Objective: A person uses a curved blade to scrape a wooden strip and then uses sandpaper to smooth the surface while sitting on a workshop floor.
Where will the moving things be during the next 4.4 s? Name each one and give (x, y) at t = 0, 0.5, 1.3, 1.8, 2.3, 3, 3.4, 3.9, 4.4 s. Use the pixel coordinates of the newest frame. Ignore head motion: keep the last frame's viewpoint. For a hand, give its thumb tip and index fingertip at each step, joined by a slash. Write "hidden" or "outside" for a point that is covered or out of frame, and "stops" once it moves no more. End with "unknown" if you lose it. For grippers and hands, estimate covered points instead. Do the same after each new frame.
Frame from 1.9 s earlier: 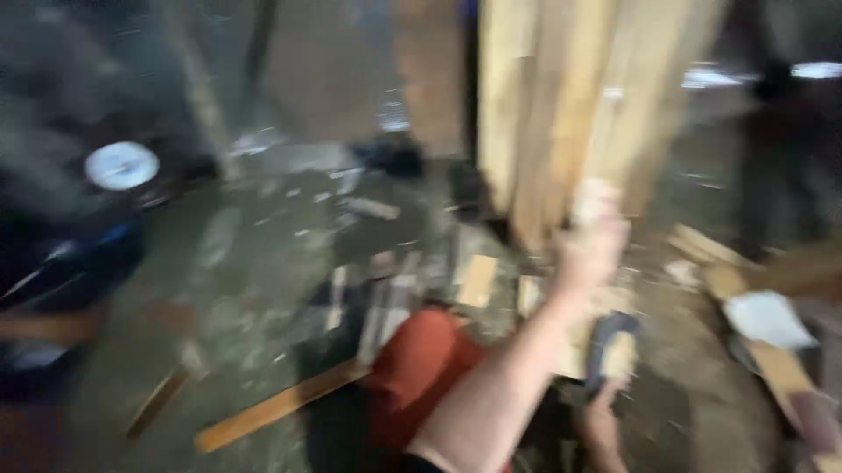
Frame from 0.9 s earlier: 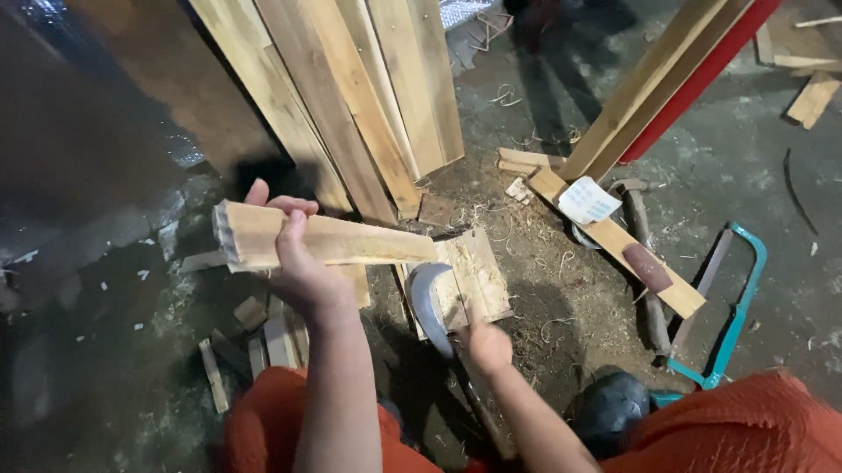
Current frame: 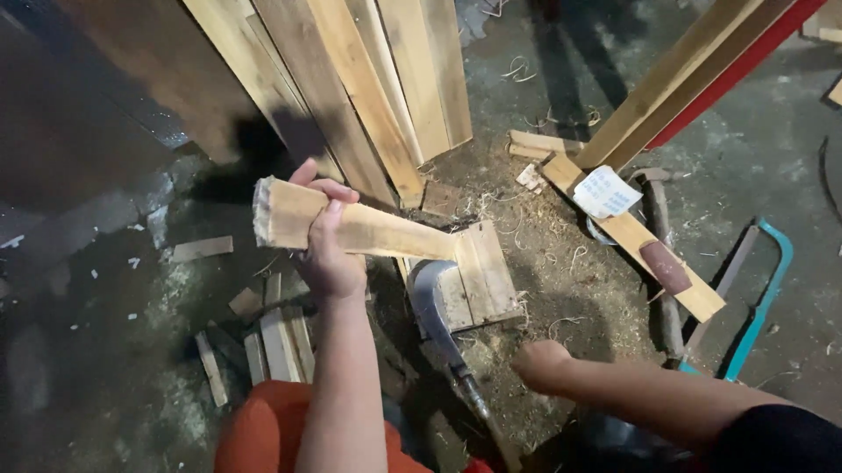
pale wooden strip: (358, 229) (362, 231) (353, 216) (351, 214) (356, 210) (357, 207) (355, 216) (352, 222) (351, 231)
left hand: (338, 206)/(308, 164) (348, 227)/(337, 170) (347, 201)/(321, 149) (340, 203)/(323, 149) (346, 199)/(327, 147) (359, 196)/(337, 142) (348, 204)/(325, 149) (350, 210)/(325, 159) (350, 205)/(318, 160)
right hand: (535, 372)/(534, 373) (491, 255)/(494, 264) (514, 327)/(531, 315) (554, 324)/(554, 316) (487, 365)/(472, 357) (572, 351)/(577, 344) (529, 452)/(537, 455) (566, 380)/(571, 371) (544, 396)/(555, 400)

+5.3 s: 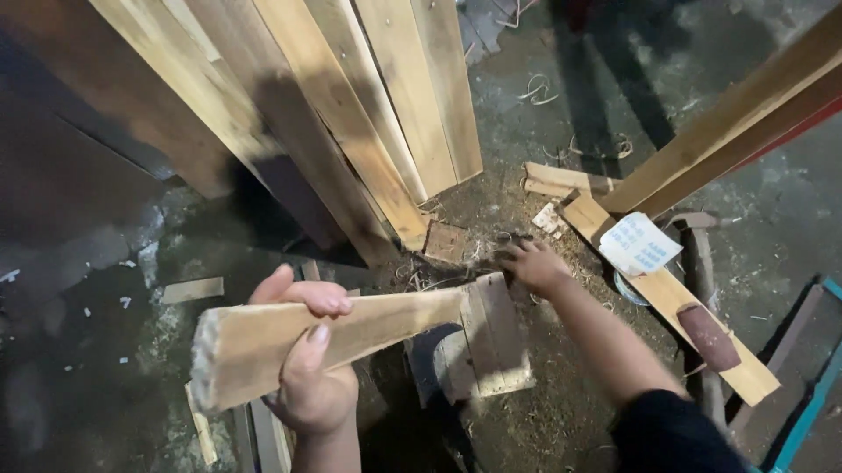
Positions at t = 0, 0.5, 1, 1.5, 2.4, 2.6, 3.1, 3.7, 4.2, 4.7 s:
pale wooden strip: (335, 334) (356, 334) (363, 333) (350, 327) (368, 342) (363, 339) (372, 345) (343, 368) (321, 367) (358, 369)
curved sickle blade: (443, 414) (443, 414) (443, 414) (443, 414) (443, 414) (443, 414) (443, 414) (461, 428) (469, 411) (468, 410)
left hand: (314, 339)/(281, 268) (331, 338)/(293, 265) (345, 337)/(304, 265) (332, 329)/(294, 262) (345, 344)/(311, 278) (336, 340)/(303, 271) (358, 327)/(311, 265) (318, 349)/(298, 288) (266, 339)/(230, 291) (287, 350)/(262, 302)
right hand: (520, 278)/(497, 262) (543, 302)/(539, 256) (543, 261)/(498, 239) (564, 312)/(544, 309) (536, 307)/(516, 283) (554, 320)/(562, 326) (555, 339)/(566, 301) outside/(499, 471) (489, 470)/(495, 455) outside/(474, 463)

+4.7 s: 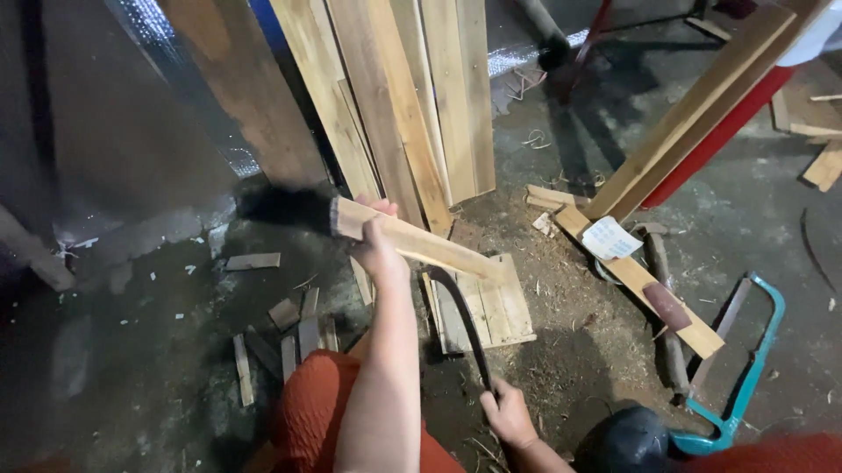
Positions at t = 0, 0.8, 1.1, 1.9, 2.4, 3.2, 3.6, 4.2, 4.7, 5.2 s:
pale wooden strip: (416, 244) (429, 249) (442, 248) (457, 251) (463, 252) (465, 261) (470, 255) stops
curved sickle blade: (474, 339) (480, 239) (457, 264) (473, 261) (472, 263) (471, 266) (477, 260) (483, 271) (503, 283) (491, 275)
left hand: (378, 221)/(361, 198) (401, 196)/(389, 171) (401, 217)/(400, 189) (407, 237)/(412, 209) (424, 230)/(424, 213) (418, 232)/(418, 219) (423, 233)/(423, 224) stops
right hand: (487, 398)/(478, 384) (488, 306)/(486, 293) (462, 309)/(472, 310) (476, 318)/(484, 317) (482, 316)/(486, 311) (487, 320)/(490, 312) (493, 320)/(495, 306) (498, 322)/(497, 314) (502, 320)/(503, 320) (488, 315)/(493, 316)

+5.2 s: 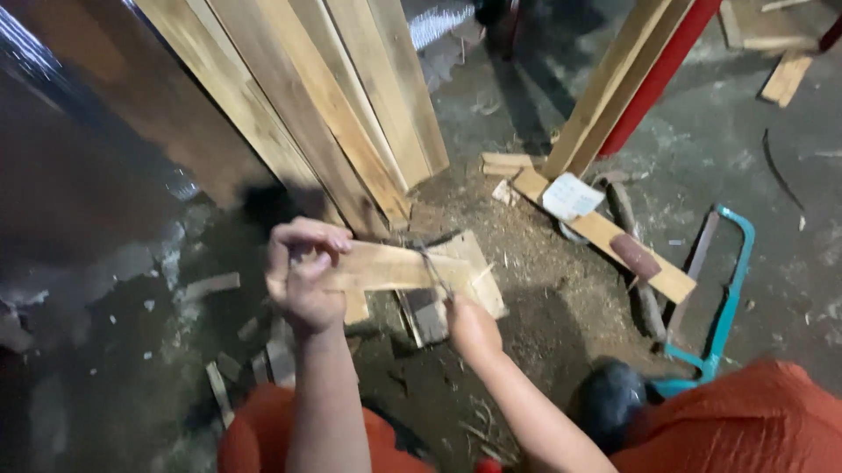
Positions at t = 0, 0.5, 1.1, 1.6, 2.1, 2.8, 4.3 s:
curved sickle blade: (432, 271) (423, 262) (437, 274) (422, 255) (431, 255) (452, 276) (438, 257)
left hand: (326, 256)/(320, 242) (327, 264)/(322, 250) (328, 266)/(323, 250) (319, 260)/(313, 245) (321, 261)/(316, 241) (321, 262)/(314, 244) (306, 246)/(316, 219)
right hand: (447, 307)/(455, 306) (447, 314)/(452, 303) (452, 312)/(459, 314) (451, 305)/(456, 311) (453, 302)/(457, 307) (463, 313)/(468, 319) (453, 308)/(459, 310)

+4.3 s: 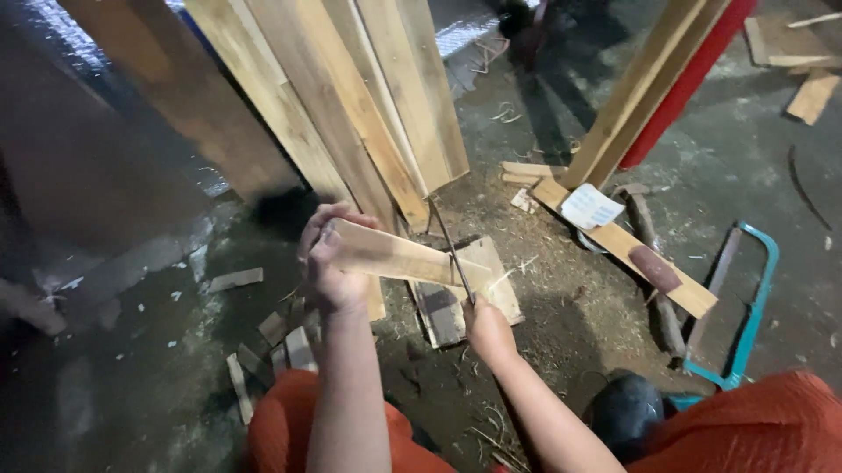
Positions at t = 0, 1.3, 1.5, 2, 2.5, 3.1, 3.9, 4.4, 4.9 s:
pale wooden strip: (405, 259) (377, 272) (367, 267) (368, 267) (366, 269) (369, 272) (365, 270) (367, 274) (370, 276)
curved sickle blade: (454, 256) (381, 276) (431, 278) (360, 281) (354, 286) (389, 294) (409, 293) (380, 286) (390, 292)
left hand: (335, 237)/(344, 211) (258, 231)/(280, 250) (236, 234)/(263, 229) (282, 244)/(268, 235) (282, 247)/(268, 229) (286, 246)/(268, 241) (264, 246)/(246, 244) (257, 245)/(243, 243) (268, 244)/(250, 243)
right hand: (467, 307)/(473, 310) (425, 326)/(431, 318) (461, 322)/(463, 317) (412, 330)/(419, 332) (400, 344)/(413, 352) (420, 341)/(429, 349) (428, 333)/(433, 334) (419, 331)/(425, 339) (425, 336)/(430, 343)

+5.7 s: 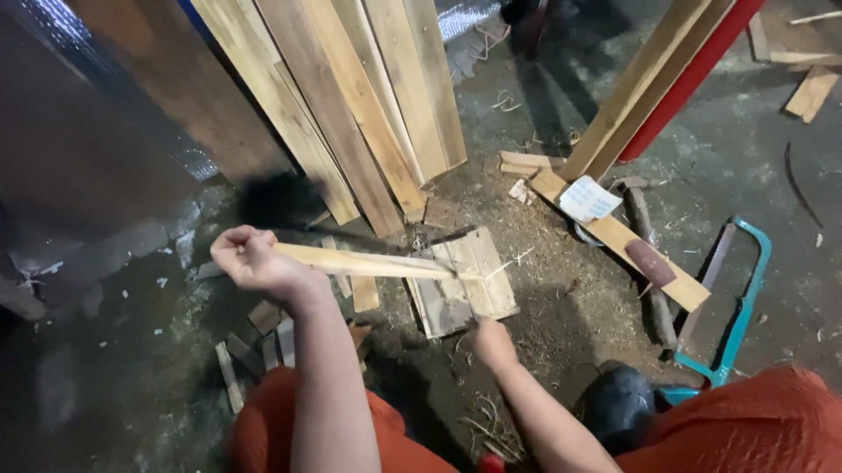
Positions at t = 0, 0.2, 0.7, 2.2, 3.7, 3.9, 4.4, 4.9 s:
pale wooden strip: (368, 264) (370, 264) (378, 243) (391, 263) (377, 258) (383, 249) (320, 241) (312, 250)
curved sickle blade: (460, 289) (403, 279) (467, 264) (419, 269) (468, 282) (441, 273) (473, 263) (436, 258)
left hand: (263, 235)/(246, 237) (270, 224)/(248, 232) (347, 224)/(315, 195) (341, 201)/(321, 233) (339, 212)/(307, 222) (373, 219)/(366, 220) (271, 219)/(303, 205) (246, 228)/(283, 210)
right hand: (474, 331)/(474, 334) (429, 323)/(433, 325) (477, 310)/(479, 317) (441, 310)/(442, 307) (479, 322)/(482, 331) (462, 317)/(463, 314) (472, 298)/(475, 303) (465, 302)/(456, 295)

